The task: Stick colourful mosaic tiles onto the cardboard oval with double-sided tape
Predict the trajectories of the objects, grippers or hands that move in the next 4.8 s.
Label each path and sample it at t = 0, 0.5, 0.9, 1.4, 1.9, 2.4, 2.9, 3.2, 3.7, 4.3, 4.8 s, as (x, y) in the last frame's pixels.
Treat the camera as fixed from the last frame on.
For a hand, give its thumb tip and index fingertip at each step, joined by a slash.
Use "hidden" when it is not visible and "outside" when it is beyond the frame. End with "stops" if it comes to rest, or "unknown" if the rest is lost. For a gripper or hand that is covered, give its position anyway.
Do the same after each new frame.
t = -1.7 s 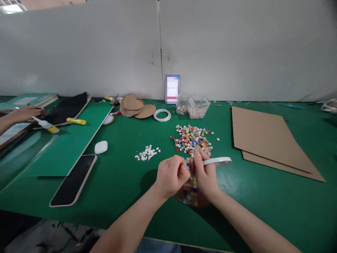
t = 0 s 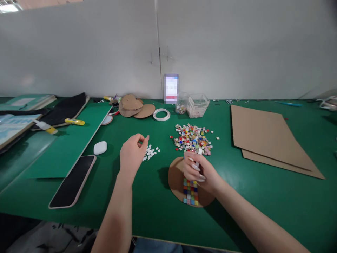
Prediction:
white double-sided tape roll: (199, 158) (199, 159) (208, 154) (209, 155) (209, 155) (208, 155) (207, 155) (205, 155) (195, 157) (183, 158) (180, 146)
left hand: (149, 137)/(145, 147) (149, 140)/(144, 150) (150, 141)/(146, 151) (151, 143)/(146, 152) (151, 142)/(147, 149) (147, 143)/(151, 142) (153, 138)/(153, 146) (180, 153)/(173, 161) (177, 148)/(178, 156) (174, 150)/(179, 148) (171, 146)/(175, 136)
right hand: (187, 154)/(195, 167) (187, 152)/(193, 167) (185, 150)/(186, 165) (185, 149)/(186, 163) (184, 150)/(187, 164) (184, 150)/(187, 164) (184, 150)/(187, 164) (182, 152)/(184, 165) (179, 164)/(185, 173) (183, 163)/(185, 169) (182, 157)/(176, 160)

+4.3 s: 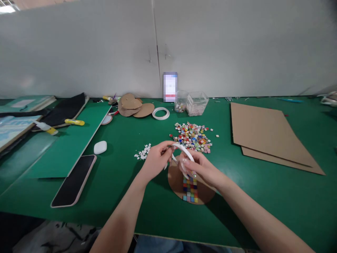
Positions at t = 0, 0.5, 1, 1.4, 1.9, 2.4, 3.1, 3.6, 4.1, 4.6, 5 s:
white double-sided tape roll: (182, 156) (179, 145) (178, 149) (177, 152) (177, 153) (178, 153) (179, 154) (178, 156) (176, 151) (195, 145) (194, 153)
left hand: (173, 148)/(178, 146) (170, 144)/(174, 135) (164, 138)/(163, 141) (167, 138)/(172, 148) (169, 142)/(172, 150) (170, 143)/(173, 148) (172, 145)/(170, 147) (169, 141)/(163, 137) (168, 140)/(161, 135) (174, 143)/(175, 139) (188, 155)/(185, 149)
right hand: (182, 161)/(184, 167) (181, 156)/(175, 158) (184, 153)/(179, 163) (183, 156)/(179, 165) (183, 157)/(179, 166) (183, 157)/(180, 166) (183, 158)/(179, 166) (179, 162)/(178, 172) (179, 159)/(175, 165) (197, 140)/(204, 154) (183, 152)/(191, 169)

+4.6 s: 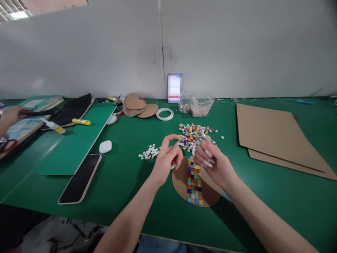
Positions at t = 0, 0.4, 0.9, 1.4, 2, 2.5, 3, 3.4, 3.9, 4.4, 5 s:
white double-sided tape roll: (201, 146) (200, 155) (200, 155) (205, 148) (203, 148) (200, 149) stops
left hand: (179, 144)/(181, 139) (194, 156)/(190, 150) (194, 157)/(184, 148) (191, 163)/(189, 166) (187, 163)/(189, 165) (188, 165)/(187, 168) (191, 167)/(188, 168) (188, 166)/(188, 169) (190, 167)/(186, 170) stops
right hand: (203, 141)/(210, 155) (189, 153)/(197, 171) (190, 152)/(196, 170) (190, 148)/(198, 162) (189, 149)/(199, 163) stops

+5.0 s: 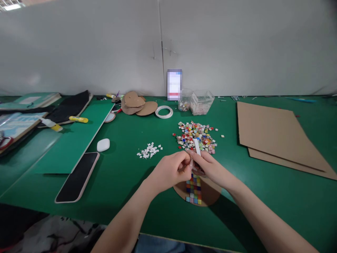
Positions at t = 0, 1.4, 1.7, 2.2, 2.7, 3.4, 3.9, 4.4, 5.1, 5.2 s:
white double-sided tape roll: (197, 148) (198, 149) (197, 149) (199, 148) (201, 148) (202, 149) (201, 150) (200, 148) (197, 148) (190, 150)
left hand: (187, 167)/(184, 168) (185, 169)/(184, 169) (188, 171)/(185, 169) (186, 166)/(185, 169) (180, 160)/(181, 161) (152, 149)/(153, 146) (161, 138)/(161, 149) (183, 150)/(182, 161) (188, 186)/(185, 197) (186, 189)/(185, 198)
right hand: (186, 151)/(199, 165) (186, 150)/(199, 166) (186, 151)/(194, 167) (186, 151)/(198, 165) (188, 149)/(200, 168) (186, 151)/(200, 166) (191, 145)/(191, 160) (189, 145)/(189, 162) (184, 152)/(183, 155) (183, 154)/(182, 156)

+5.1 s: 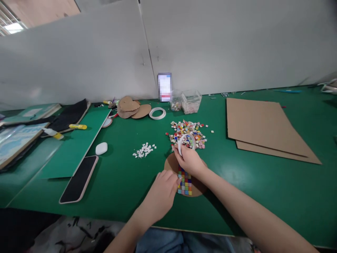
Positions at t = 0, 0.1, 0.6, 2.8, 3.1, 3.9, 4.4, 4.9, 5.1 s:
white double-sided tape roll: (186, 145) (180, 147) (177, 148) outside (212, 165) (205, 150) (211, 154) stops
left hand: (177, 179)/(176, 190) (177, 182)/(176, 191) (177, 182)/(176, 188) (174, 185)/(176, 187) (175, 185)/(176, 188) (172, 155)/(172, 165) (170, 150)/(172, 148) (168, 148)/(168, 142) (168, 144)/(168, 138)
right hand: (175, 149)/(175, 153) (174, 151)/(174, 154) (175, 153)/(174, 154) (203, 226)/(191, 203) (191, 151)/(193, 142) (190, 139)/(191, 141) (195, 136)/(191, 137) (187, 143)/(188, 139) (188, 141)/(189, 142)

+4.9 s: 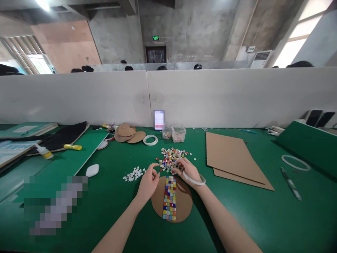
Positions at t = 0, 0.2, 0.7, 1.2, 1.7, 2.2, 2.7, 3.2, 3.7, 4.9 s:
white double-sided tape roll: (194, 179) (194, 178) (194, 179) (191, 182) (186, 178) (193, 164) (189, 165) (189, 165) (189, 165) (202, 158)
left hand: (158, 172)/(159, 166) (159, 168)/(160, 162) (161, 169)/(161, 168) (155, 160)/(157, 157) (163, 166)/(164, 164) (162, 163)/(160, 167) (159, 159)/(162, 157) (162, 168)/(163, 167) (163, 169)/(161, 169) (159, 161)/(159, 161)
right hand: (175, 168)/(176, 164) (176, 166)/(177, 167) (178, 163)/(175, 164) (172, 168)/(171, 171) (175, 194)/(175, 205) (179, 164)/(178, 168) (174, 166)/(174, 172) (175, 165)/(177, 172) (174, 164)/(177, 171) (189, 156)/(193, 149)

